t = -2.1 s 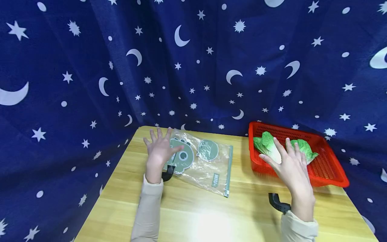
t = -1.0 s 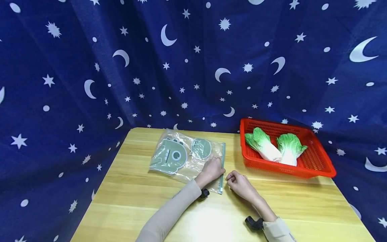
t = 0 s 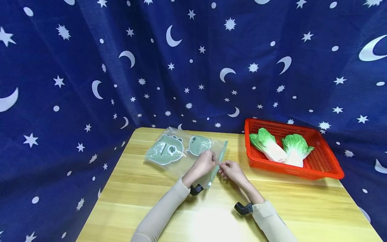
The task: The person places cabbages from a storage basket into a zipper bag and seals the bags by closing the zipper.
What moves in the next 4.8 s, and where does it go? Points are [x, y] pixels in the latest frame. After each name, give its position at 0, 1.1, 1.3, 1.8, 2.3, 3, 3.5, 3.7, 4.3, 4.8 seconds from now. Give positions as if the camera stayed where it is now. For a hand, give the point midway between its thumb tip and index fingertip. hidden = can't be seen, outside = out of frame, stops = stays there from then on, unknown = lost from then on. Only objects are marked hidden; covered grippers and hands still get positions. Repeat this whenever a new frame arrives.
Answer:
clear zipper bag with green cartoon print: [186, 155] [174, 150] [171, 150] [170, 150] [174, 151] [175, 151] [174, 151] [174, 151] [175, 149] [173, 147]
green and white cabbage: [268, 146] [268, 146] [268, 146] [268, 146] [268, 146] [269, 145] [279, 136] [282, 133] [254, 127] [225, 128]
left hand: [218, 165] [194, 140] [196, 143] [197, 147] [201, 150] [200, 150] [201, 148] [202, 147] [203, 145] [203, 141]
right hand: [223, 168] [216, 160] [222, 157] [271, 143] unknown

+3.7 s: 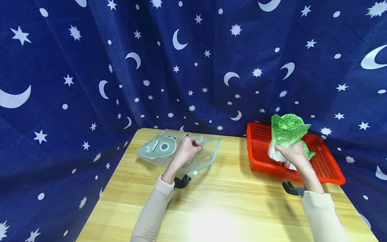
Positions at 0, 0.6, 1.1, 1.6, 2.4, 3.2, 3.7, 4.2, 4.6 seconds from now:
clear zipper bag with green cartoon print: [178, 152] [178, 150] [177, 148] [178, 146] [180, 152] [190, 142] [198, 134] [193, 135] [196, 162]
green and white cabbage: [285, 136] [258, 130] [229, 130] [217, 138] [213, 155] [218, 132] [192, 146] [175, 142] [188, 169]
left hand: [205, 149] [206, 146] [206, 142] [205, 139] [206, 137] [197, 118] [188, 101] [195, 112] [224, 151]
right hand: [287, 148] [258, 140] [227, 138] [215, 148] [231, 158] [233, 145] [237, 123] [229, 142] [245, 165]

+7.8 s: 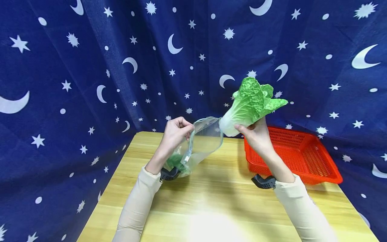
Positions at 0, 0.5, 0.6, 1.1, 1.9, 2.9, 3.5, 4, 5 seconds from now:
clear zipper bag with green cartoon print: [190, 149] [188, 150] [189, 151] [189, 150] [193, 140] [203, 140] [201, 138] [193, 142] [192, 149]
green and white cabbage: [177, 163] [175, 162] [175, 161] [173, 161] [181, 156] [194, 156] [189, 151] [175, 148] [177, 155]
green and white cabbage: [248, 108] [213, 120] [209, 122] [197, 146] [197, 131] [201, 141] [200, 138] [194, 142] [196, 149]
left hand: [196, 128] [191, 125] [190, 125] [188, 125] [185, 108] [176, 133] [177, 114] [187, 117] [194, 129]
right hand: [247, 116] [218, 127] [216, 130] [227, 139] [233, 137] [233, 123] [229, 129] [233, 145] [214, 139]

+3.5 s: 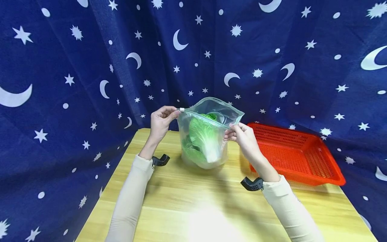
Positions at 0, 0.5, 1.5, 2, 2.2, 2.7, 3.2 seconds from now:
clear zipper bag with green cartoon print: [206, 136] [197, 141] [196, 148] [190, 145] [191, 147] [197, 174] hidden
green and white cabbage: [193, 149] [179, 147] [182, 154] [171, 149] [173, 152] [192, 185] hidden
green and white cabbage: [206, 137] [199, 141] [202, 149] [194, 147] [196, 148] [208, 172] hidden
left hand: [182, 112] [192, 115] [199, 127] [175, 121] [182, 127] [232, 206] unknown
right hand: [234, 128] [238, 144] [220, 138] [237, 140] [238, 140] [233, 151] unknown

